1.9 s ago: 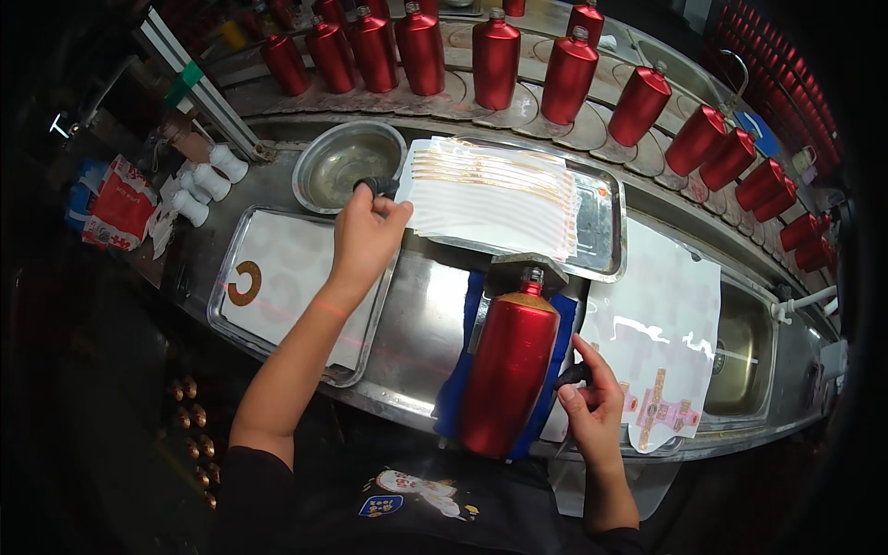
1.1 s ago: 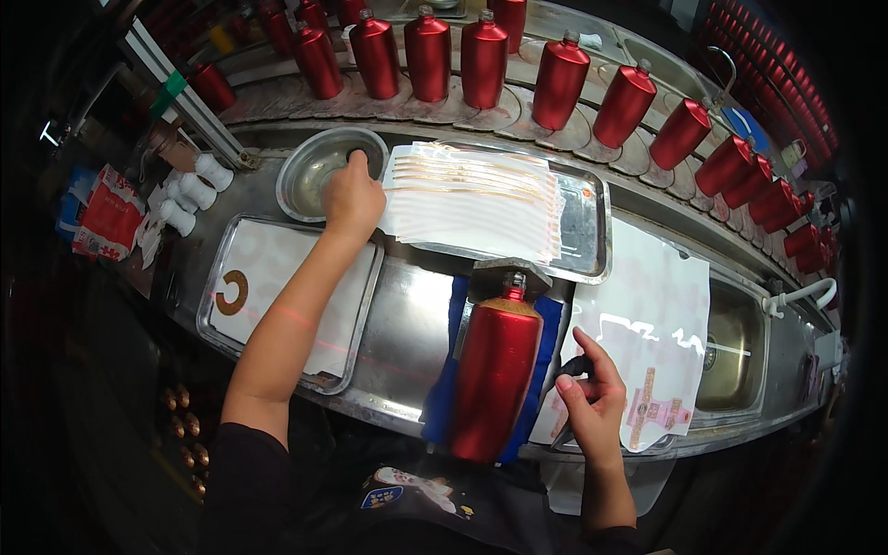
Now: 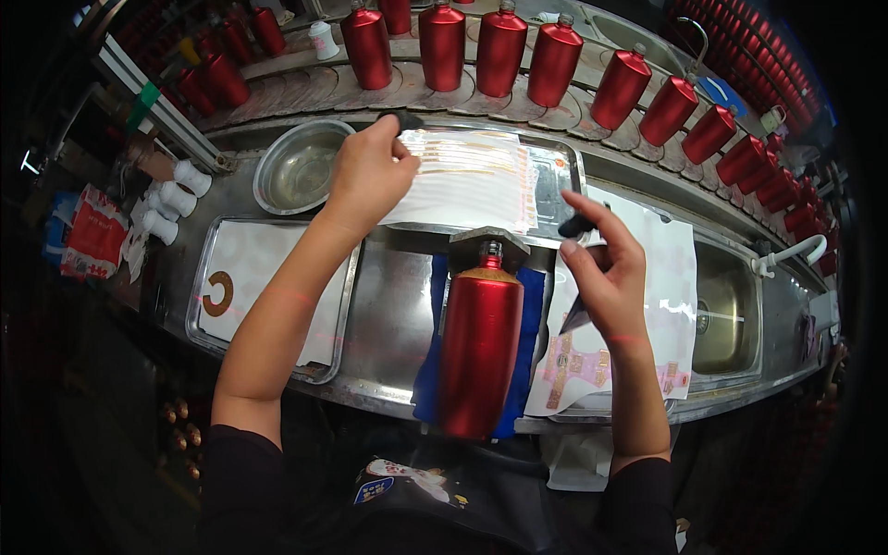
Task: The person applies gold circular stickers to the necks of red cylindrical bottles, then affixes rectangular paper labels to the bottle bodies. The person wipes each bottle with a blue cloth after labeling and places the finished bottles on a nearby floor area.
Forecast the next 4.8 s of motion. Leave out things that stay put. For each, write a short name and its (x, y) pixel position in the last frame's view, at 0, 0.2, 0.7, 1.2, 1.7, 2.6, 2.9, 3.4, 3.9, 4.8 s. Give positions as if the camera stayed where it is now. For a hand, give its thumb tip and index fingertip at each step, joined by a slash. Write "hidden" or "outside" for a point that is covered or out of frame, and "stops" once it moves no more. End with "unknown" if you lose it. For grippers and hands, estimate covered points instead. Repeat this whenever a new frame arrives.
red bottle: (480, 347) (480, 347) (480, 347) (480, 347) (480, 347) (465, 291) (466, 291) (459, 295) stops
thin gold decal strip: (465, 169) (474, 229) (492, 403) (471, 392) (471, 392) (481, 374) (486, 374) (492, 374) (479, 374) (474, 375)
metal tweezers: (574, 314) (574, 257) (558, 336) (539, 401) (520, 451) (537, 435) (538, 436) (544, 432) hidden hidden
left hand: (409, 157)/(393, 153) (539, 172)/(536, 134) (459, 394)/(449, 372) (436, 382)/(425, 368) (438, 392)/(427, 320) (443, 359)/(435, 302) (457, 363)/(437, 304) (433, 356)/(434, 304) (454, 367)/(451, 324) (452, 366)/(442, 315)
right hand: (562, 246)/(563, 194) (546, 205)/(523, 168) (523, 409)/(531, 407) (502, 395)/(512, 399) (506, 394)/(516, 400) (520, 376)/(528, 382) (522, 376)/(530, 382) (531, 375)/(537, 381) (483, 372)/(516, 370) (481, 371)/(514, 370)

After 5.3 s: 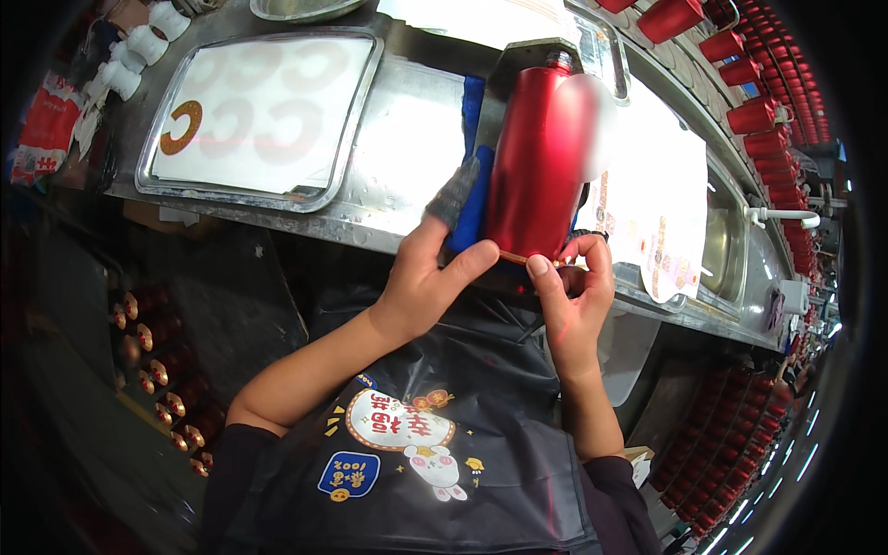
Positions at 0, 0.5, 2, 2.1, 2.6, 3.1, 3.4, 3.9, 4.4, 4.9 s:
red bottle: (541, 160) (541, 162) (528, 162) (524, 161) (536, 164) (531, 164) (522, 161) (537, 163) stops
thin gold decal strip: (516, 258) (515, 258) (512, 267) (513, 269) (531, 269) (511, 268) (512, 269) (500, 266) (510, 271) (524, 271)
left hand: (499, 256)/(480, 183) (479, 301)/(453, 284) (463, 291)/(475, 237) (456, 292)/(466, 248) (481, 283)/(515, 263) (483, 272)/(497, 217) (454, 284)/(463, 248) (494, 283)/(520, 271) (465, 282)/(480, 229) (472, 280)/(505, 267)
right hand: (531, 256)/(560, 262) (534, 258)/(560, 264) (555, 289)/(563, 291) (560, 294)/(569, 296) (556, 277)/(559, 281) (547, 283)/(552, 285) (555, 281)/(561, 286) (547, 274)/(553, 277) stops

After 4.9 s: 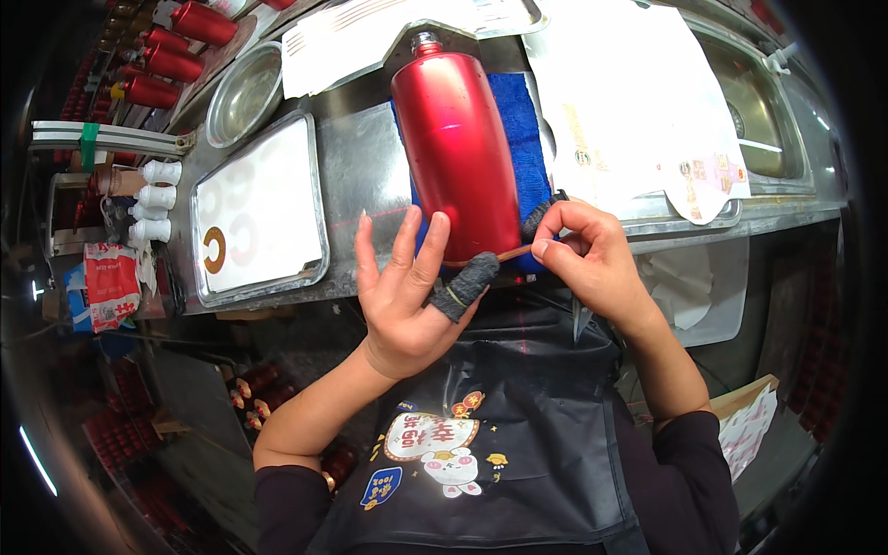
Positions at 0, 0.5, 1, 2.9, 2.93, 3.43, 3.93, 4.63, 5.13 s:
red bottle: (457, 150) (451, 152) (453, 150) (448, 153) (447, 153) (448, 152) (446, 159) (444, 158) (437, 163)
thin gold decal strip: (506, 254) (484, 262) (501, 256) (490, 262) (491, 260) (477, 261) (473, 266) (493, 262) (452, 277)
left hand: (463, 283)/(477, 260) (468, 271)/(449, 221) (466, 286)/(466, 266) (451, 290)/(444, 264) (451, 291)/(447, 265) (473, 275)/(489, 252) (449, 280)/(407, 208) (454, 271)/(419, 205) (423, 308)/(402, 258)
right hand: (537, 247)/(543, 250) (527, 256)/(535, 257) (532, 249)/(538, 251) (526, 254)/(531, 257) (526, 254)/(532, 257) (524, 247)/(527, 250) (508, 265)/(522, 248) (472, 269)/(510, 225) (481, 267)/(506, 228)

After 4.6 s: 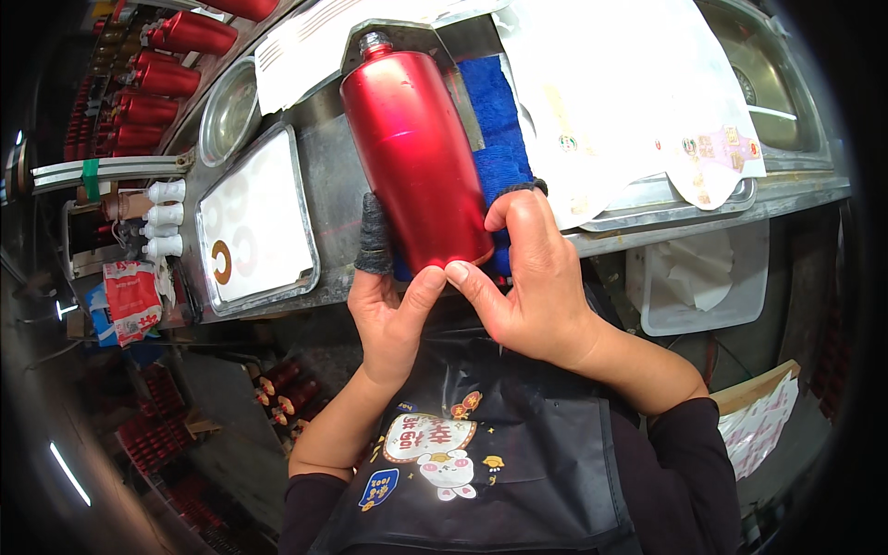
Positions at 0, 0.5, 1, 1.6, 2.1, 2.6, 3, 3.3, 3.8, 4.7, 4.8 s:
thin gold decal strip: (479, 261) (436, 279) (425, 279) (468, 267) (430, 279) (466, 264) (440, 275) (466, 263) (437, 274) (450, 268) (451, 268)
left hand: (437, 272)/(399, 206) (415, 310)/(389, 260) (438, 314)/(411, 268) (442, 316)/(423, 276) (435, 314)/(414, 270) (438, 313)/(420, 276) (437, 312)/(418, 278) (436, 310)/(419, 274) (435, 306)/(420, 271) (495, 264)/(497, 239) (471, 267)/(480, 230)
right hand: (456, 269)/(492, 220) (466, 266)/(491, 223) (446, 264)/(487, 216) (434, 272)/(482, 204) (452, 269)/(482, 217) (440, 268)/(480, 218) (462, 255)/(480, 217) (448, 263)/(475, 217) (457, 259)/(480, 215) (541, 233)/(524, 204) (538, 248)/(520, 220)

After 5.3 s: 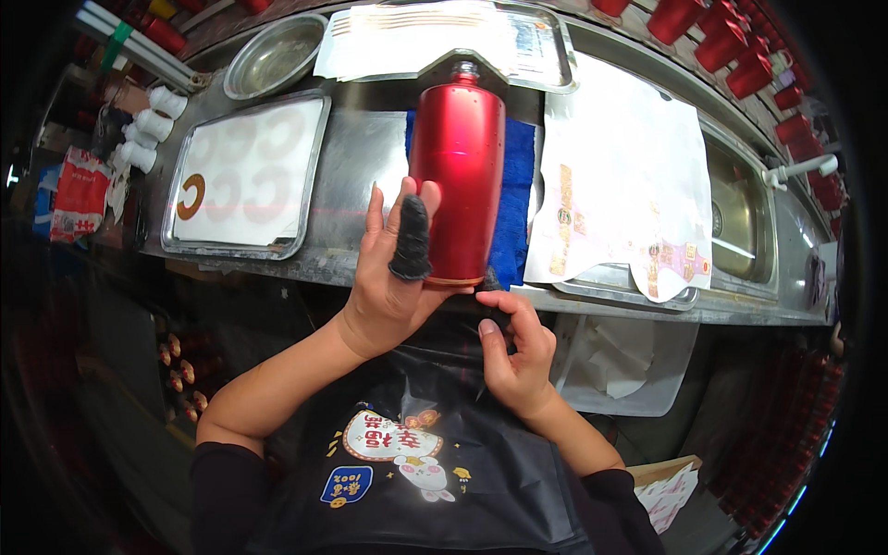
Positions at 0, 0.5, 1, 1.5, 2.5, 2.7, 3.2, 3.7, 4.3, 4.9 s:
thin gold decal strip: (454, 282) (437, 285) (433, 281) (432, 286) (438, 292) (439, 292) (440, 293) (443, 294) (442, 291) (449, 293)
clear label decal with gold lettering: (672, 258) (672, 258) (672, 258) (672, 258) (675, 246) (683, 237) (678, 195) (676, 152) (656, 137) (621, 142)
blue squeegee card: hidden hidden hidden (700, 259) (682, 303) (695, 293) (709, 219) (697, 165) (701, 173) (656, 167)
left hand: (467, 277)/(442, 199) (439, 280)/(446, 221) (429, 279)/(423, 209) (428, 294)/(422, 217) (439, 299)/(433, 225) (442, 301)/(437, 227) (442, 302)/(439, 231) (446, 305)/(443, 230) (448, 302)/(450, 237) (449, 304)/(451, 221)
right hand: (488, 324)/(485, 298) (482, 333)/(464, 308) (598, 262)/(605, 245) (698, 225)/(703, 230) (705, 254)/(709, 263) (711, 236)/(715, 240) (698, 170)/(700, 171) (677, 121)/(678, 122) (677, 113)/(678, 112) (638, 120)/(644, 124)

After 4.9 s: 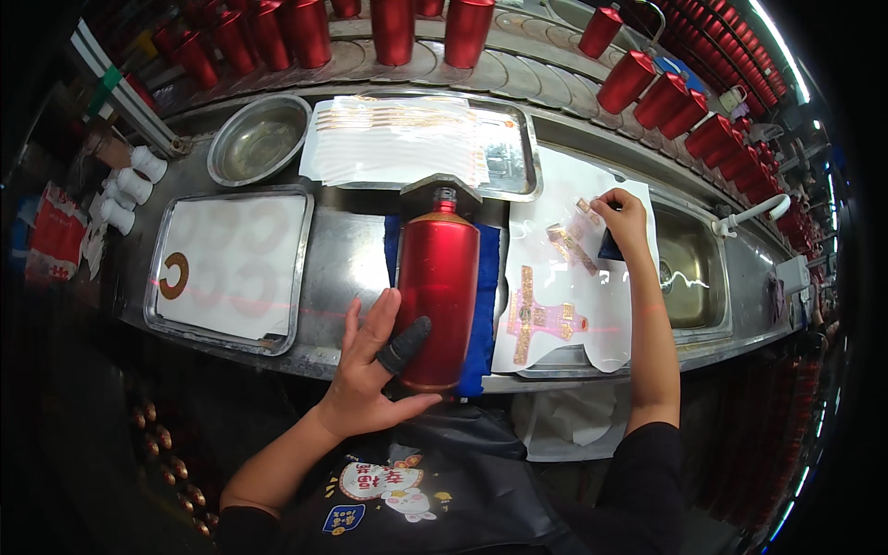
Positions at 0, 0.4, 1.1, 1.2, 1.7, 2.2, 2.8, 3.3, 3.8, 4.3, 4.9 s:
clear label decal with gold lettering: (579, 233) (586, 241) (482, 321) (458, 309) (447, 299) stops
blue squeegee card: (610, 246) (622, 277) (583, 343) (550, 312) (518, 291) hidden hidden hidden hidden hidden hidden
left hand: (431, 396)/(432, 331) (438, 382)/(433, 317) (434, 364)/(433, 313) (412, 358)/(414, 314) (393, 346)/(382, 323) (435, 364)/(447, 290) (431, 365)/(435, 283) (427, 383)/(423, 280) (429, 389)/(408, 280) (431, 370)/(434, 286) (428, 364)/(433, 283)
right hand: (595, 204)/(600, 206) (609, 213)/(614, 214) (499, 284)/(516, 268) (470, 261)/(483, 250) (484, 223)/(491, 195) (443, 354)/(449, 266) (445, 346)/(451, 252) (455, 341)/(475, 242) (463, 343)/(483, 254) (448, 350)/(454, 265) (450, 342)/(456, 259)

